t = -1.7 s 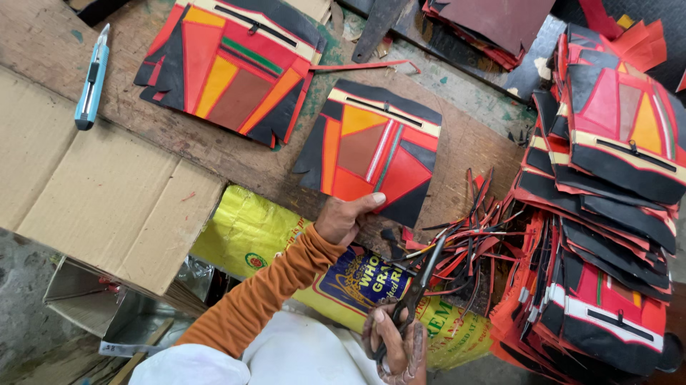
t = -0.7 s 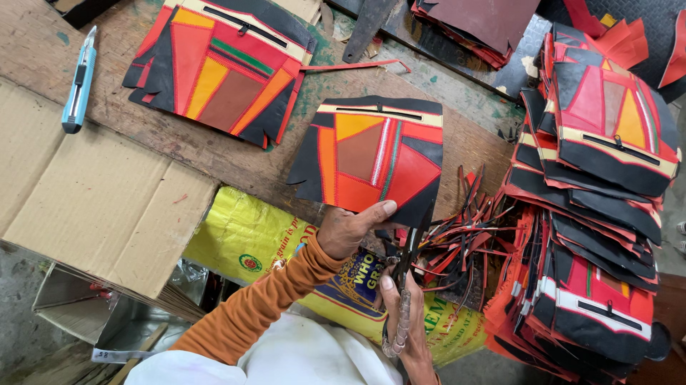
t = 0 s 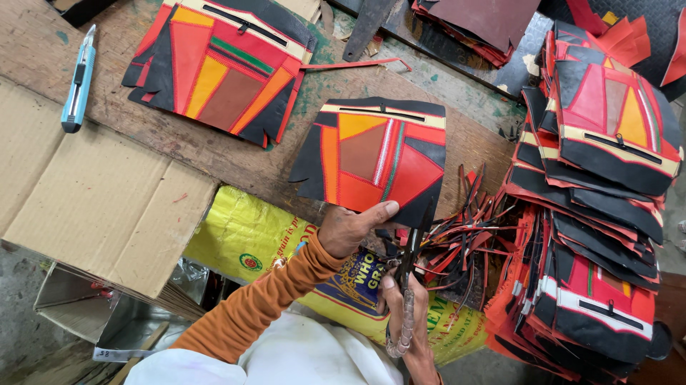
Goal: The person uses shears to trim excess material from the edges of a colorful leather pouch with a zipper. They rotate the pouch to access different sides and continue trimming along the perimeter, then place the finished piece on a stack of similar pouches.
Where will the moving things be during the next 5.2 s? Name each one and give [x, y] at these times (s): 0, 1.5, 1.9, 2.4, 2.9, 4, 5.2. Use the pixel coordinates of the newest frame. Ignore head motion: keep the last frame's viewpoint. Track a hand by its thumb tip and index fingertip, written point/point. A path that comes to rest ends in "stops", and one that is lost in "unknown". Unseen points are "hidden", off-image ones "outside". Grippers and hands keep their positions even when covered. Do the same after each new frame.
black metal shears: [408, 263] [412, 265] [414, 265] [413, 269] [413, 271] [410, 274] [409, 279]
patchwork leather pouch with orange stripe: [374, 160] [377, 162] [382, 163] [382, 164] [386, 165] [391, 168] [383, 156]
left hand: [389, 207]/[392, 192] [397, 208]/[395, 190] [397, 209]/[395, 194] [398, 211]/[395, 182] [396, 214]/[398, 178] [395, 216]/[400, 178] [392, 201]/[394, 169]
right hand: [388, 277]/[384, 285] [397, 291]/[392, 292] [399, 294]/[394, 296] [400, 298]/[396, 299] [401, 300]/[397, 302] [397, 302]/[394, 305] [399, 304]/[394, 314]

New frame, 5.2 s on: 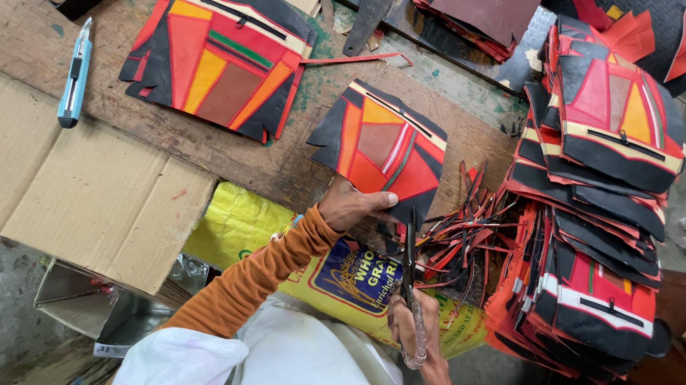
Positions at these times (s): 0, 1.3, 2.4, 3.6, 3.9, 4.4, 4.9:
black metal shears: [408, 275] [396, 300] [357, 267] [359, 264] [360, 267] [359, 270] [368, 261]
patchwork leather pouch with orange stripe: [383, 152] [395, 147] [387, 161] [388, 163] [390, 164] [389, 166] [391, 158]
left hand: [392, 198]/[394, 165] [351, 167]/[356, 170] [346, 214]/[351, 192] [347, 199]/[353, 198] [351, 219]/[355, 199] [352, 224]/[357, 203] [359, 218]/[353, 213]
right hand: [399, 300]/[394, 310] [379, 313]/[372, 324] [344, 283]/[344, 294] [348, 286]/[345, 294] [351, 294]/[348, 301] [351, 298]/[348, 304] [360, 291]/[356, 297]

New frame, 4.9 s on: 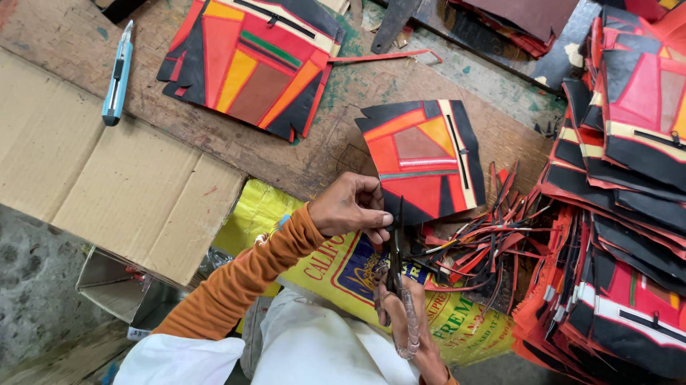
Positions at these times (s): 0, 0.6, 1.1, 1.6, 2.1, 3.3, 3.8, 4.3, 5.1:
black metal shears: [394, 263] [396, 262] [395, 268] [397, 272] [399, 277] [410, 266] [413, 265] [409, 268] [409, 277]
left hand: [388, 219]/[382, 214] [390, 225]/[389, 222] [389, 231]/[387, 229] [392, 235]/[391, 235] [394, 239]/[389, 240] [402, 227]/[401, 230] [403, 230]/[401, 235] [403, 232]/[399, 237] [402, 221]/[400, 224]
right hand: [386, 293]/[382, 299] [387, 293]/[382, 296] [383, 299]/[379, 303] [383, 301]/[380, 309] [386, 305]/[381, 309] [399, 296]/[395, 303] [403, 291]/[396, 297] [402, 297]/[396, 303] [401, 303]/[397, 318]

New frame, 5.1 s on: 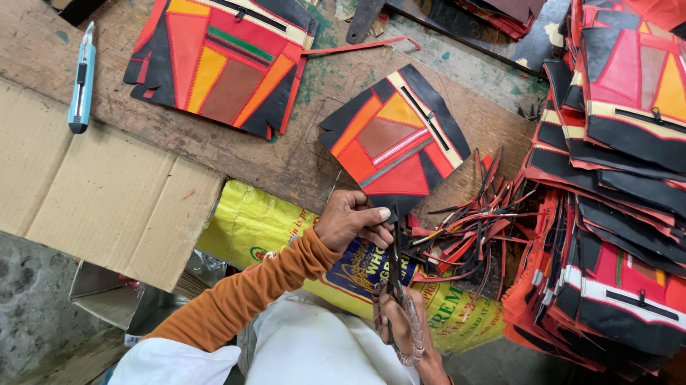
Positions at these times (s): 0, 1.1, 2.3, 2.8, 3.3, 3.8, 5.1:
black metal shears: [394, 269] [405, 299] hidden [464, 266] [473, 275] [486, 274] [484, 229]
patchwork leather pouch with orange stripe: [393, 140] [390, 140] [247, 39] [226, 59] [208, 50] stops
patchwork leather pouch with pink panel: [640, 90] [640, 90] [640, 90] [640, 90] [640, 90] [649, 89] [383, 150]
left hand: [383, 213]/[382, 217] [373, 183]/[361, 209] [229, 87]/[209, 80] [238, 120]/[238, 140] [576, 185]/[584, 176] [665, 121]/[636, 117] [327, 171]/[331, 162]
right hand: [386, 297]/[383, 312] [388, 316]/[387, 333] unknown

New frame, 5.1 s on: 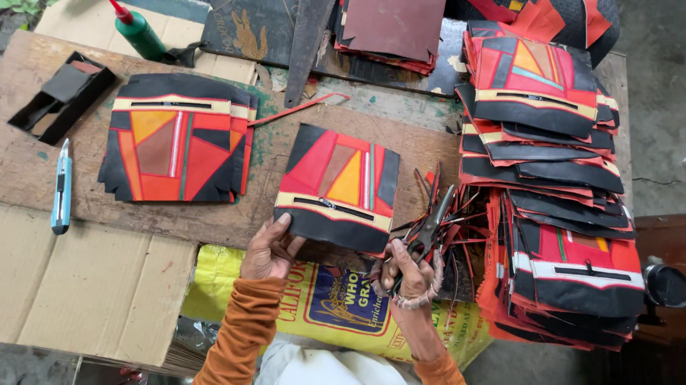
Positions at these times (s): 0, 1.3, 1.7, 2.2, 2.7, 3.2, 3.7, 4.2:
black metal shears: [426, 234] [388, 267] [390, 257] [390, 253] [391, 254] [388, 262] [384, 263] [390, 263]
patchwork leather pouch with pink panel: [339, 187] [332, 159] [331, 163] [328, 165] [326, 160] [324, 156] [325, 172] [327, 175]
left hand: [284, 216]/[287, 208] [354, 194]/[352, 175] [353, 197]/[350, 179] [352, 195]/[351, 180] [353, 198]/[351, 183] [351, 204]/[349, 198] [346, 228]/[353, 215] [348, 228]/[346, 217]
right hand: [401, 246]/[392, 255] [374, 297]/[368, 291] [375, 279]/[373, 278] [376, 278]/[374, 285] [378, 282]/[375, 288] [378, 288]/[372, 294] [373, 304]/[368, 281] [375, 289]/[368, 296]

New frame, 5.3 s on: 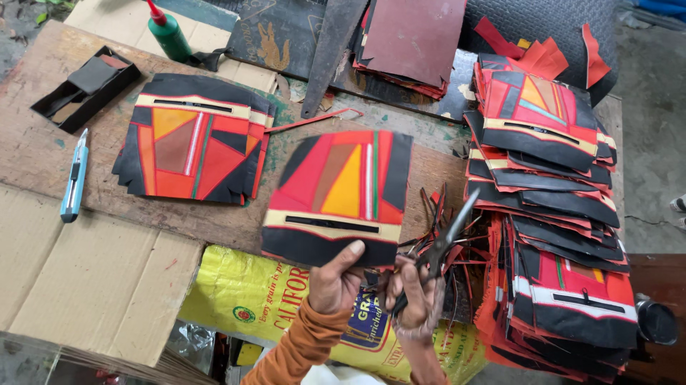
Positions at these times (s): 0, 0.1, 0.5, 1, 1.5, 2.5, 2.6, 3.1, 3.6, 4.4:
black metal shears: [436, 253] [426, 246] [424, 258] [422, 297] [390, 316] [386, 309] [387, 307] [393, 302] [395, 304] [399, 304]
patchwork leather pouch with pink panel: [340, 199] [348, 210] [342, 241] [339, 214] [334, 203] [326, 215] [326, 218] [328, 220] [331, 222] [332, 233]
left hand: [355, 245]/[360, 231] [337, 247]/[341, 229] [315, 235]/[328, 221] [305, 232]/[310, 205] [304, 221]/[312, 188] [295, 240]/[304, 213] [295, 242]/[304, 215] [296, 245]/[304, 218] [297, 246]/[306, 220] [297, 251]/[305, 230]
right hand: [404, 270]/[394, 268] [400, 262]/[398, 262] [403, 285]/[405, 284] [401, 308]/[393, 316] [380, 348]/[367, 335] [380, 341]/[369, 318] [378, 332]/[370, 314] [375, 317]/[370, 322] [378, 325]/[377, 334] [381, 334]/[375, 328]

